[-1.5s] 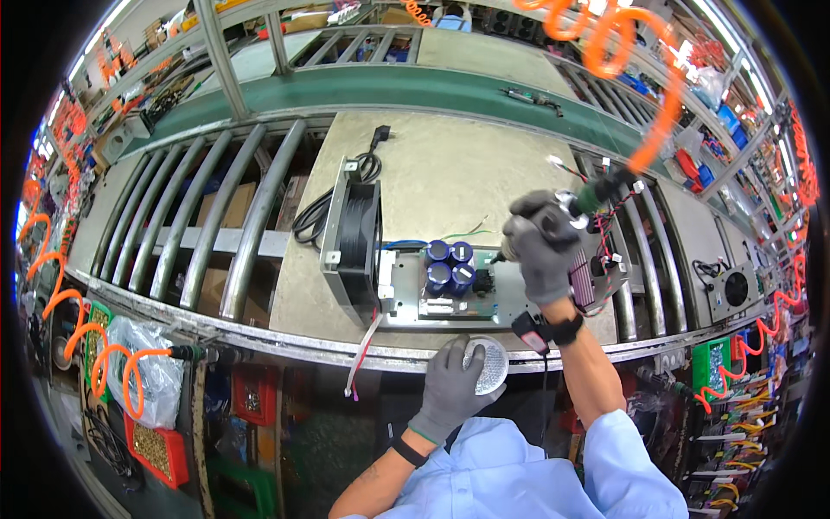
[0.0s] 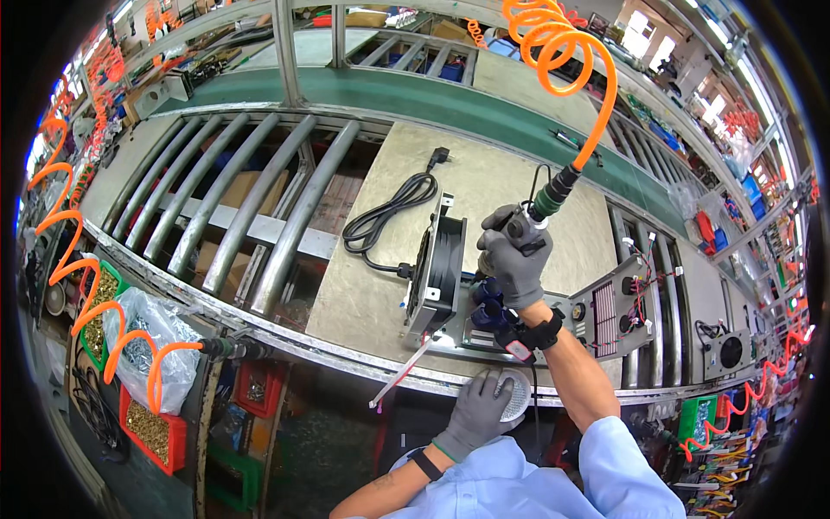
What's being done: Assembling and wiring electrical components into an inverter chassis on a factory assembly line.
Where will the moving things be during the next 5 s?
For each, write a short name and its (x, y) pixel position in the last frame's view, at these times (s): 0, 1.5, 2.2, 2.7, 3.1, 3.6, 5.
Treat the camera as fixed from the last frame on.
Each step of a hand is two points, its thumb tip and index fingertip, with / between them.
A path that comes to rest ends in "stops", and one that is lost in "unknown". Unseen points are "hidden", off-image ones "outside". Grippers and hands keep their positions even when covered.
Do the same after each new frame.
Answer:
pneumatic screwdriver: (525, 227) (579, 101) (581, 91) stops
round white screw tray: (511, 394) hidden (509, 400) (197, 511) (160, 482) (174, 493) (174, 493)
thin green-yellow wire: (510, 272) (510, 272) (510, 272) (473, 265) (457, 262) (482, 272) (470, 258)
left hand: (519, 414)/(510, 381) (504, 429)/(497, 390) (509, 418)/(504, 378) (218, 499)/(185, 503) (169, 480)/(147, 483) (211, 462)/(189, 455) (454, 360)/(459, 365)
right hand: (487, 233)/(493, 222) (568, 85)/(571, 89) (677, 233)/(673, 201) (484, 257)/(487, 255) (490, 262)/(498, 261) (498, 273)/(492, 272) (483, 245)/(483, 242)

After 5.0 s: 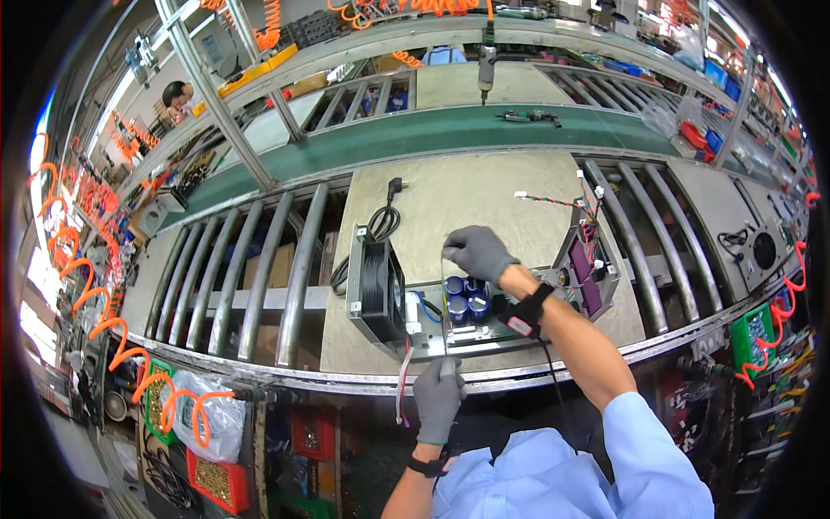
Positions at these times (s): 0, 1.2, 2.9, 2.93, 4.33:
thin green-yellow wire: (442, 266) (463, 262) stops
thin dark brown wire: (445, 340) (458, 331) (460, 331) (460, 331) (477, 324)
white sleeved wire: (402, 383) (402, 383) (402, 383) (402, 383) (446, 402)
left hand: (450, 362)/(460, 365) (475, 352)/(484, 354) (465, 352)/(456, 321) (465, 351)/(457, 321) (448, 386)/(439, 393)
right hand: (445, 250)/(447, 247) (482, 372)/(489, 382) (487, 337)/(486, 334) (488, 337)/(487, 333) (489, 404)/(486, 398)

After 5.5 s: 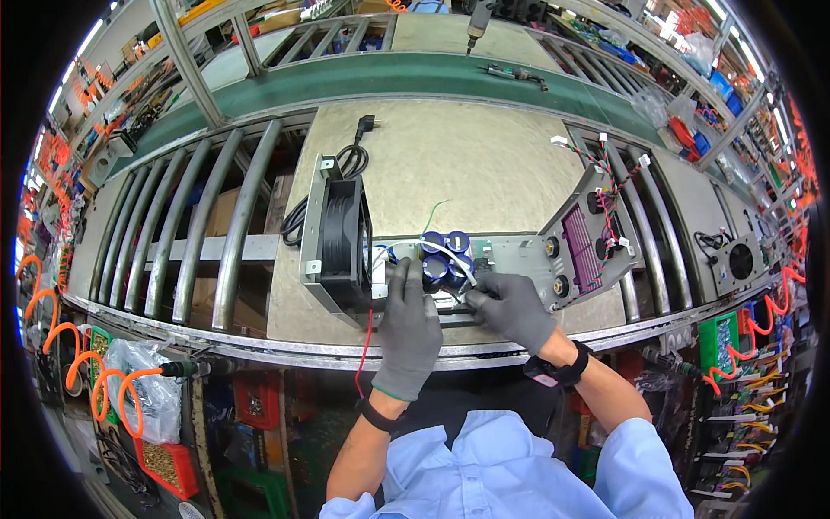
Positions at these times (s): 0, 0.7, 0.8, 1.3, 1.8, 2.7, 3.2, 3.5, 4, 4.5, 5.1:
red wire: (364, 353) (377, 347) (397, 361) (429, 334) (444, 284) (446, 294) (445, 295) (446, 296) (445, 299) (445, 303) (430, 289)
left hand: (424, 296)/(415, 260) (379, 365)/(377, 361) (402, 365)/(399, 364) (454, 342)/(455, 349) (454, 324)/(453, 312) (451, 331)/(453, 318) (452, 334)/(454, 319) (454, 333)/(454, 319) (455, 333)/(453, 320) (453, 334)/(452, 320) (444, 328)/(442, 316)
right hand: (472, 294)/(470, 298) (463, 294)/(467, 290) (462, 292)/(465, 289) (481, 378)/(486, 363) (506, 273)/(507, 267) (503, 280)/(502, 268) (509, 280)/(503, 270) (511, 281)/(504, 271) (508, 283)/(502, 275) (507, 284)/(500, 276) (483, 312)/(482, 293)

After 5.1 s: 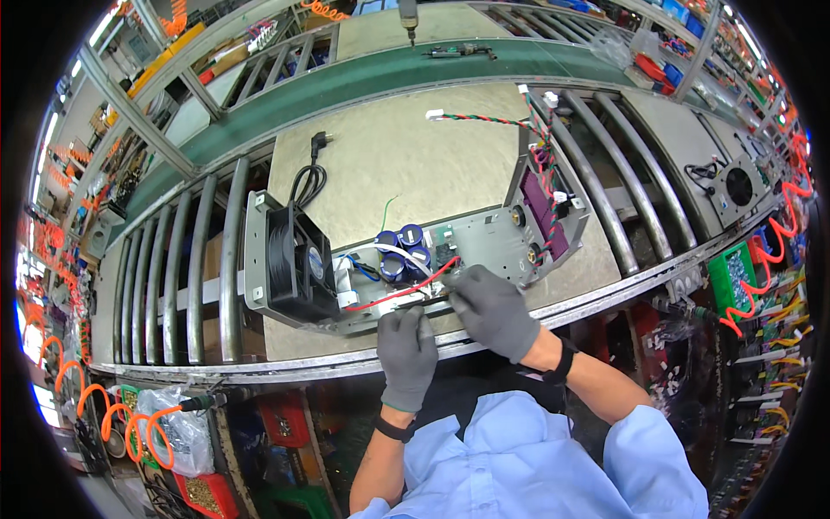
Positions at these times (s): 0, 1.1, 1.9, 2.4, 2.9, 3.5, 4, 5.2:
black cable harness with white connector: hidden hidden hidden (694, 371) (759, 347) (562, 57) (503, 147) (521, 160)
left hand: (424, 320)/(420, 309) (405, 325)/(407, 289) (383, 324)/(388, 283) (393, 323)/(394, 283) (409, 326)/(412, 289) (414, 331)/(406, 304) (400, 293)/(366, 262) (425, 310)/(378, 282)
right hand: (456, 298)/(451, 279) (574, 368)/(572, 358) (654, 373)/(661, 377) (699, 367)/(700, 368) (760, 332)/(758, 327) (412, 178)/(405, 168) (426, 236)/(432, 231) (439, 258)/(436, 253)

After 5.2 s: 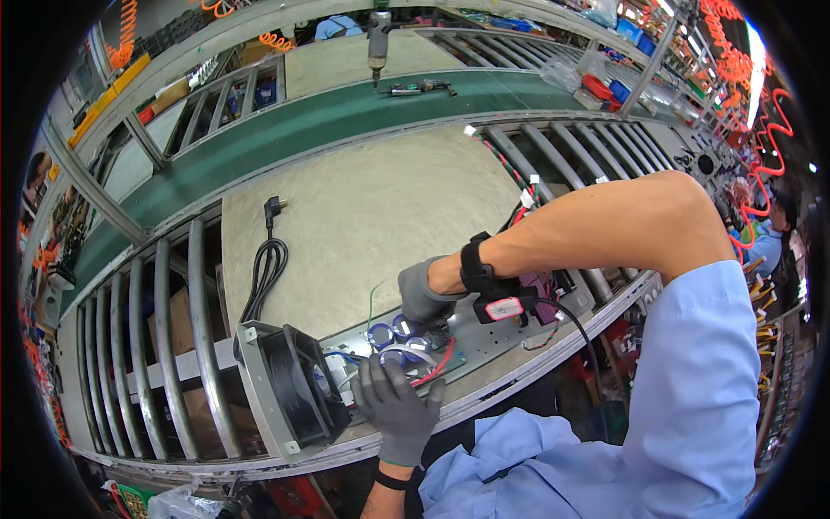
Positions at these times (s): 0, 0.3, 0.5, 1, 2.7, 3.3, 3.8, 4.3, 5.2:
black cable harness with white connector: (514, 218) (515, 226) (510, 221) (506, 218) (420, 223) (372, 245) (398, 262) stops
left hand: (442, 378)/(391, 360) (443, 379)/(391, 357) (439, 378)/(392, 354) (439, 373)/(393, 347) (427, 375)/(388, 351) (428, 372)/(387, 353) (430, 369)/(380, 354) (428, 369)/(377, 349) (398, 370)/(355, 345)
right hand: (439, 322)/(433, 316) (439, 319)/(432, 312) (439, 315)/(431, 309) (429, 307)/(437, 303) (397, 286)/(399, 280) (372, 304)/(389, 288) (346, 324)/(342, 313) (356, 293)/(361, 281) (621, 365)/(623, 356)

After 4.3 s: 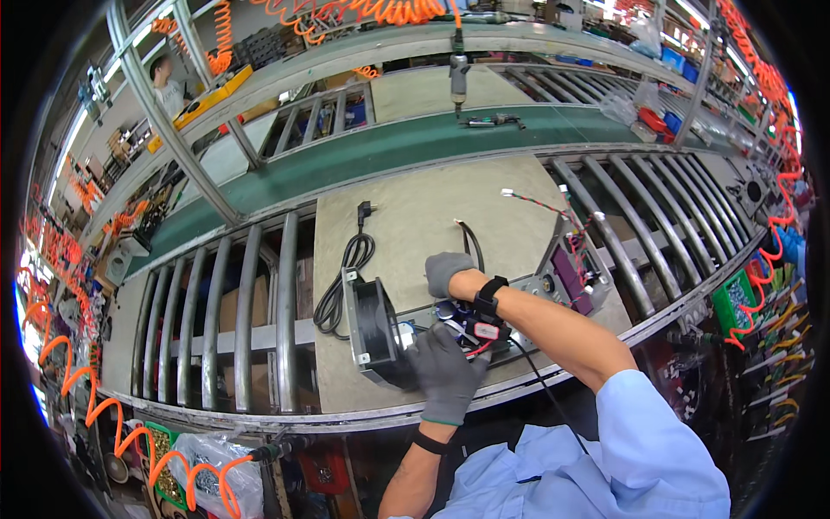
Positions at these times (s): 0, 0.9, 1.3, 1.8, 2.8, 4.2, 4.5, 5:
green circuit board assembly with yellow wires: hidden (780, 413) (775, 424) hidden (731, 447) (718, 467) (658, 397) (671, 447)
left hand: (483, 354)/(444, 328) (459, 345)/(426, 319) (502, 343)/(477, 313) (530, 358)/(509, 326) (678, 459)/(667, 431) outside/(375, 408) (435, 424)/(506, 373) (472, 484)/(533, 407)
right hand: (430, 286)/(436, 278) (659, 381)/(662, 374) (766, 428)/(767, 448) unknown

